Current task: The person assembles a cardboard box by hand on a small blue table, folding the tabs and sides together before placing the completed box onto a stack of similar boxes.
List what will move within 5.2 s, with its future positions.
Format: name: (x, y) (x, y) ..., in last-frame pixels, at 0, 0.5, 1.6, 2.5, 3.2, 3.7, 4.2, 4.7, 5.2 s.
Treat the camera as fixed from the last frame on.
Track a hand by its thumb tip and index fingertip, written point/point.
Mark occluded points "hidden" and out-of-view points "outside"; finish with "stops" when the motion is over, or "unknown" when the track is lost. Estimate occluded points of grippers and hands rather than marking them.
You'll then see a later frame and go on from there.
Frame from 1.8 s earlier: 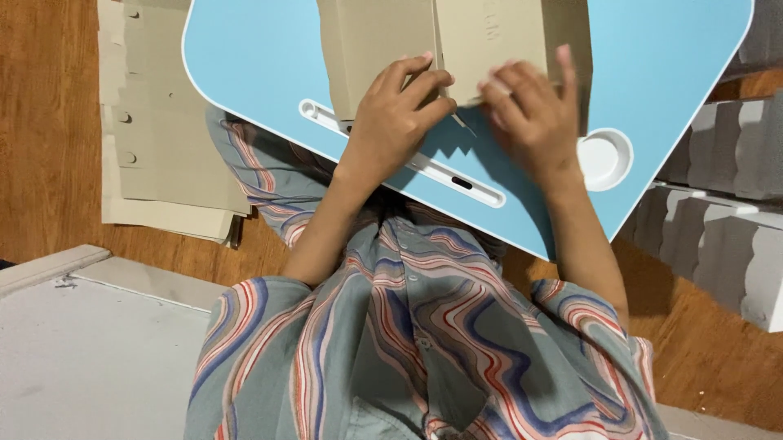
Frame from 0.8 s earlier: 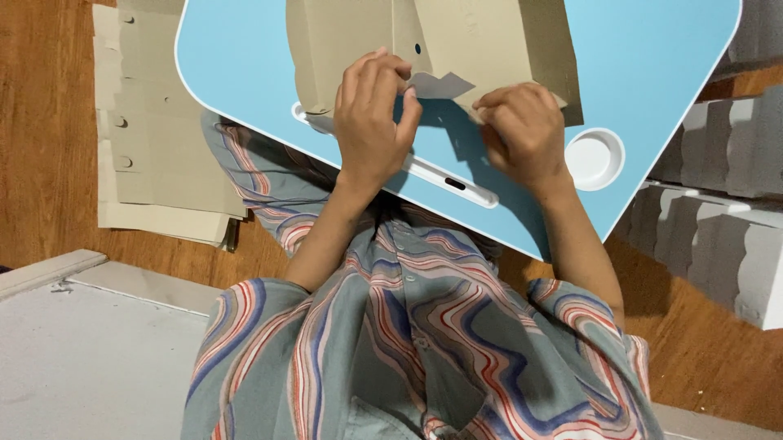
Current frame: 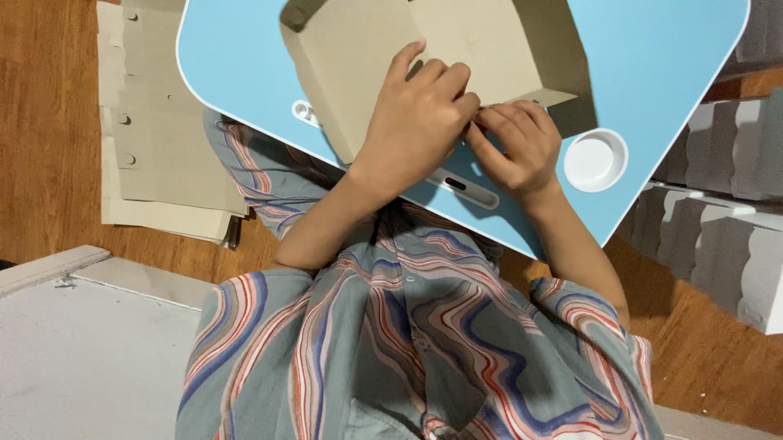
white cardboard box with brown interior: (434, 64) (447, 65) (446, 62) (436, 70) (439, 78) (419, 41) (407, 34) (396, 29) (393, 55)
left hand: (463, 94)/(460, 107) (462, 107)/(462, 120) (460, 99)/(463, 109) (453, 116)/(458, 115) (446, 117)/(453, 106) (379, 110)/(409, 112) (428, 100)/(433, 106) (465, 90)/(470, 85) (475, 95)/(470, 91)
right hand: (476, 117)/(472, 129) (474, 124)/(480, 136) (472, 130)/(476, 144) (474, 127)/(472, 144) (473, 128)/(465, 105) (515, 113)/(525, 109) (511, 81)/(509, 75) (496, 99)/(481, 91) (492, 118)/(487, 122)

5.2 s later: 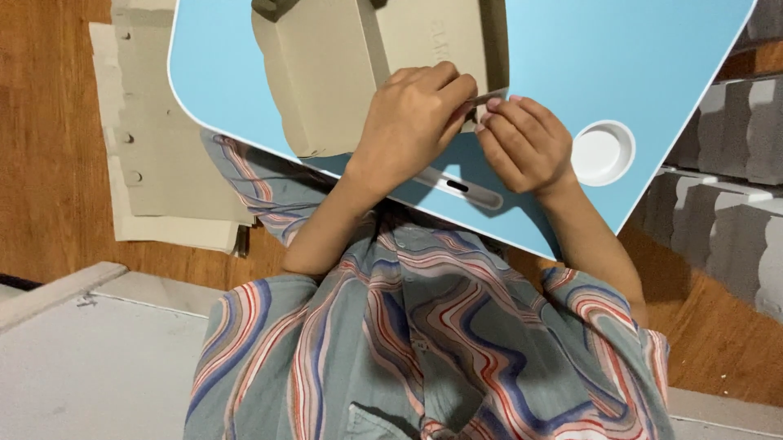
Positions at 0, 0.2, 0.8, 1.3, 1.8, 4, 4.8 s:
white cardboard box with brown interior: (379, 67) (377, 88) (365, 123) (377, 95) (405, 87) outside (430, 4)
left hand: (467, 101)/(461, 98) (460, 111)/(462, 107) (448, 125)/(470, 121) (451, 146)/(469, 130) (390, 182)/(415, 177) outside outside
right hand: (485, 126)/(481, 129) (481, 131)/(480, 134) (465, 145)/(466, 143) (479, 132)/(488, 113) (515, 124)/(526, 108) unknown

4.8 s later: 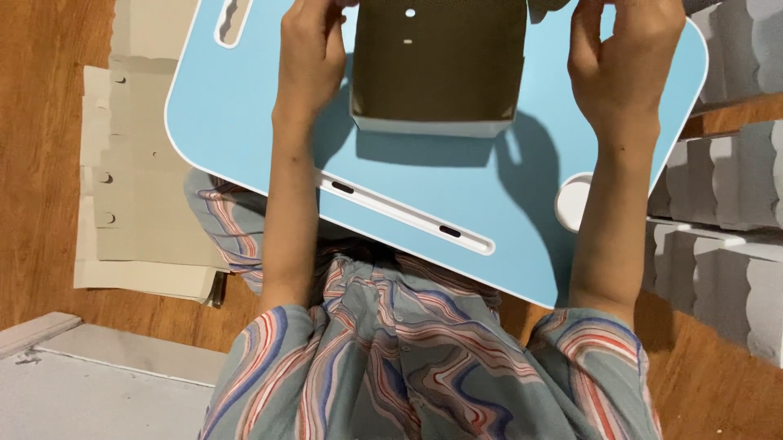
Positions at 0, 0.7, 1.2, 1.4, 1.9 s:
white cardboard box with brown interior: (438, 61) (458, 39) (453, 30) (477, 26) (519, 28)
left hand: (327, 20)/(350, 11) (392, 78)/outside (387, 48)/(387, 5) (410, 59)/(404, 37) (429, 59)/(427, 60)
right hand: outside/(602, 5) (565, 66)/outside (498, 79)/(522, 26) (465, 72)/(477, 21) (455, 57)/(443, 17)

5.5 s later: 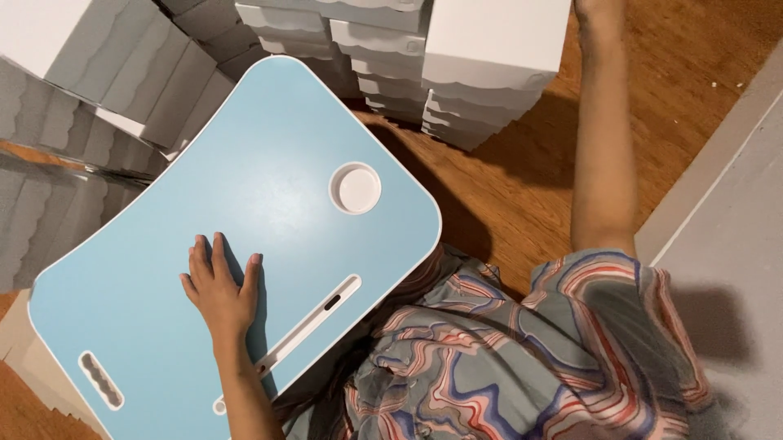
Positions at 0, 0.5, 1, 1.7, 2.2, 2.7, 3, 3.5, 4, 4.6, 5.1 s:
left hand: (257, 254)/(219, 236) (192, 302)/(161, 287) outside outside outside outside outside outside (214, 360)/(224, 345) outside/(135, 439) outside

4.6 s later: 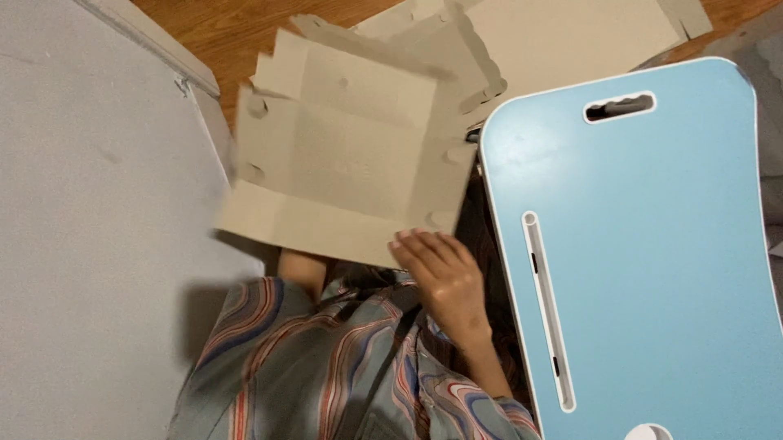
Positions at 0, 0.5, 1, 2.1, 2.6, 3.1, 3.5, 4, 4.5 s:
flat die-cut cardboard box blank: (355, 134) (390, 96) (562, 173) (572, 144) (592, 164) (569, 163) (582, 174) (589, 177) (600, 175)
left hand: (335, 59)/(358, 51) (299, 107)/(303, 72) (505, 35)/outside (441, 92)/(417, 50) (471, 225)/(438, 175) (516, 252)/(521, 196) (510, 240)/(526, 210) (514, 213)/(489, 133) (510, 214)/(505, 151)
right hand: (404, 258)/(393, 248) (458, 240)/(439, 234) (552, 308)/(543, 287) (588, 238)/(655, 235) (598, 249)/(614, 232) (530, 253)/(560, 217) (553, 242)/(559, 235) (551, 245)/(659, 230) (553, 247)/(652, 235)

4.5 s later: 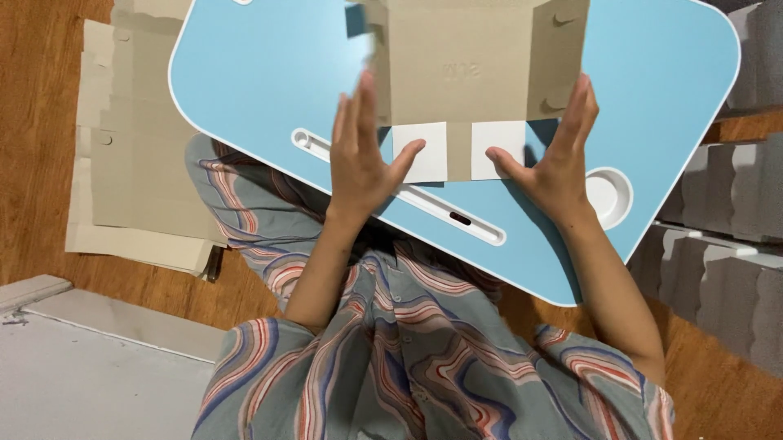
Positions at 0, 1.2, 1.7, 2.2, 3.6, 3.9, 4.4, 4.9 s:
flat die-cut cardboard box blank: (460, 64) (457, 41) (466, 29) (470, 17) (470, 57) (468, 60) (470, 63) (473, 92)
left hand: (425, 140)/(365, 84) (472, 116)/(465, 30) (468, 46)/outside (425, 5)/outside (419, 4)/(417, 0) (423, 3)/outside (420, 8)/outside outside
right hand: (489, 149)/(579, 84) (463, 73)/(489, 36) (486, 39)/outside (499, 31)/outside (508, 30)/outside (497, 32)/outside (494, 35)/outside (521, 18)/outside

